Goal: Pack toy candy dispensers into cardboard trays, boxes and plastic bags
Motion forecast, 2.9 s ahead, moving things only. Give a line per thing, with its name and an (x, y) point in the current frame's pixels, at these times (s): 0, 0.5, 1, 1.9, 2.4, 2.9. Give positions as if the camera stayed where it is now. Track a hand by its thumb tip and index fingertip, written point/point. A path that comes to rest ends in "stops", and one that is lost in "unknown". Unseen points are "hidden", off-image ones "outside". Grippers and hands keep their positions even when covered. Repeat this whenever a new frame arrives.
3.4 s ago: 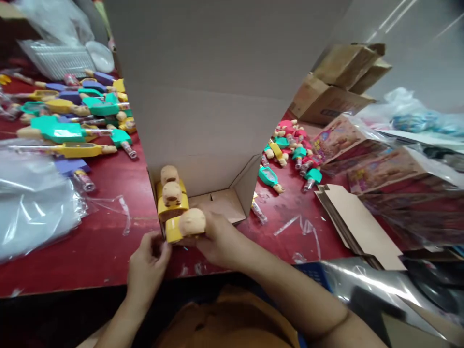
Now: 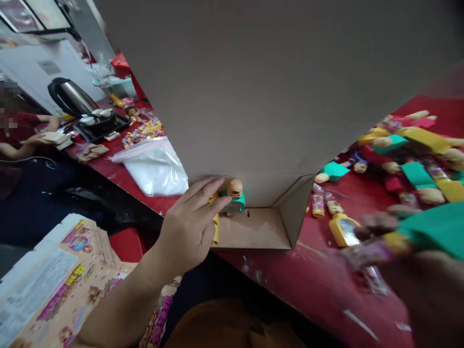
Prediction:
green bear candy dispenser: (428, 232) (257, 225) (252, 214) (235, 206) stops
green bear candy dispenser: hidden hidden hidden hidden (336, 227) (238, 246)
left hand: (207, 211)/(231, 198) (209, 213)/(233, 190) (233, 221)/(247, 197) (247, 190)/(241, 189) (224, 205)/(237, 197) (220, 209)/(239, 199)
right hand: (400, 230)/(369, 219) (240, 232)/(242, 226) (234, 223)/(232, 211) (321, 166)/(322, 167) (359, 204)/(342, 192) (244, 247)/(248, 234)

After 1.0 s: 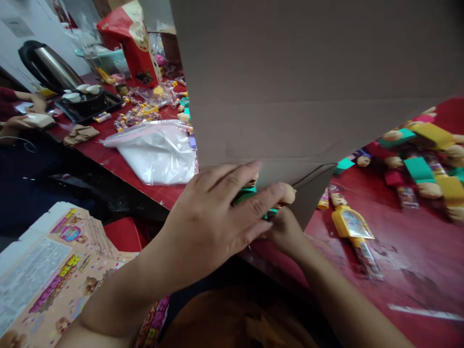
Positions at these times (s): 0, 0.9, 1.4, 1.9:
green bear candy dispenser: (272, 205) (252, 196) stops
green bear candy dispenser: hidden hidden (364, 218) (260, 239)
left hand: (256, 213)/(273, 186) (274, 179)/(264, 177) (241, 196)/(257, 187) (239, 200)/(258, 189)
right hand: (246, 214)/(243, 202) (327, 157)/(328, 158) (393, 195)/(371, 182) (264, 240)/(271, 227)

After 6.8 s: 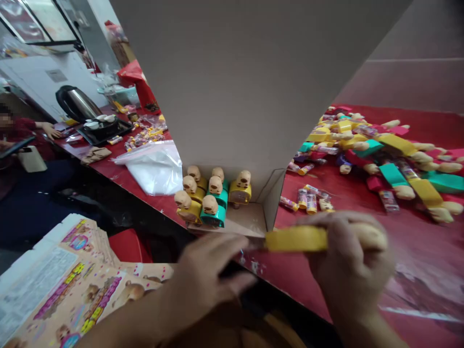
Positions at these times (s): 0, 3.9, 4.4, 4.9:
yellow bear candy dispenser: (304, 239) hidden (242, 190) (242, 190)
red bear candy dispenser: hidden (440, 175) (343, 254) (354, 276)
right hand: (316, 215)/(313, 222) (428, 182)/(451, 167) (372, 253)/(379, 234) (367, 227)/(381, 244)

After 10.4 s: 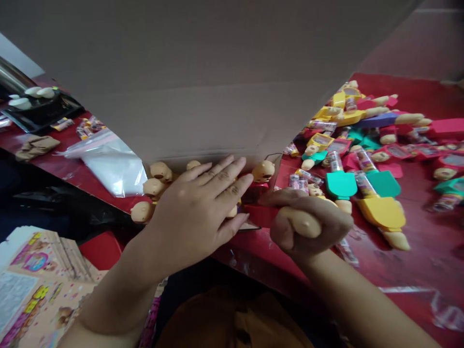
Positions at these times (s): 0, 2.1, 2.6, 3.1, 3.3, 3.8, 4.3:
red bear candy dispenser: (279, 218) (259, 194) (259, 194) hidden hidden hidden hidden
red bear candy dispenser: hidden (301, 228) (265, 208) hidden hidden hidden hidden
printed cardboard display box: (218, 116) (218, 116) (218, 116) (234, 287) (227, 240) (228, 185) (236, 186)
left hand: (244, 207)/(251, 177) (243, 213)/(250, 180) (200, 193)/(208, 137) (143, 323)/(152, 280) (170, 308)/(156, 271) (173, 228)/(163, 228) (168, 228)/(168, 234)
right hand: (272, 211)/(271, 213) (313, 212)/(310, 209) (267, 218)/(277, 205) outside/(317, 277) (279, 324)/(290, 266) (259, 225)/(263, 221) (255, 227)/(256, 228)

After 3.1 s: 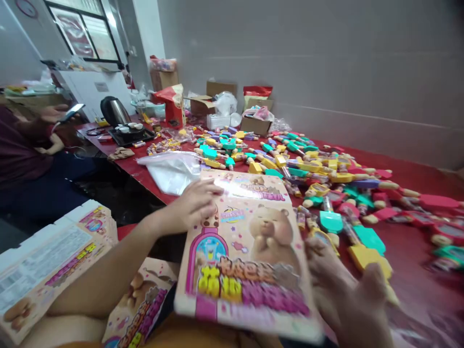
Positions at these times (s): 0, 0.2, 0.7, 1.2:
printed cardboard display box: (245, 246) (241, 234) (246, 199) (250, 200)
left hand: (218, 210)/(212, 211) (202, 253)/(199, 227) (206, 214)/(199, 214) (202, 215)/(200, 220)
right hand: (320, 265)/(296, 246) (271, 274)/(284, 253) (265, 224)/(268, 224) (262, 228)/(263, 230)

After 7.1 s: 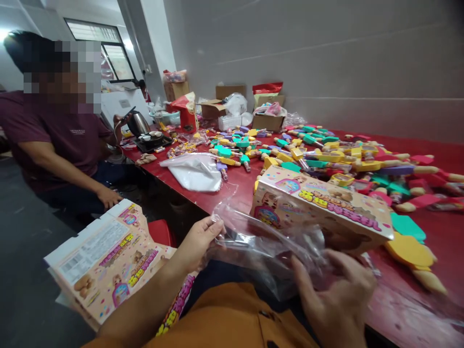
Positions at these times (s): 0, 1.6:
clear plastic bag: (267, 246) (331, 152)
left hand: (226, 220)/(223, 232) (287, 137)/(283, 135)
right hand: (280, 258)/(292, 247) (373, 177)/(365, 184)

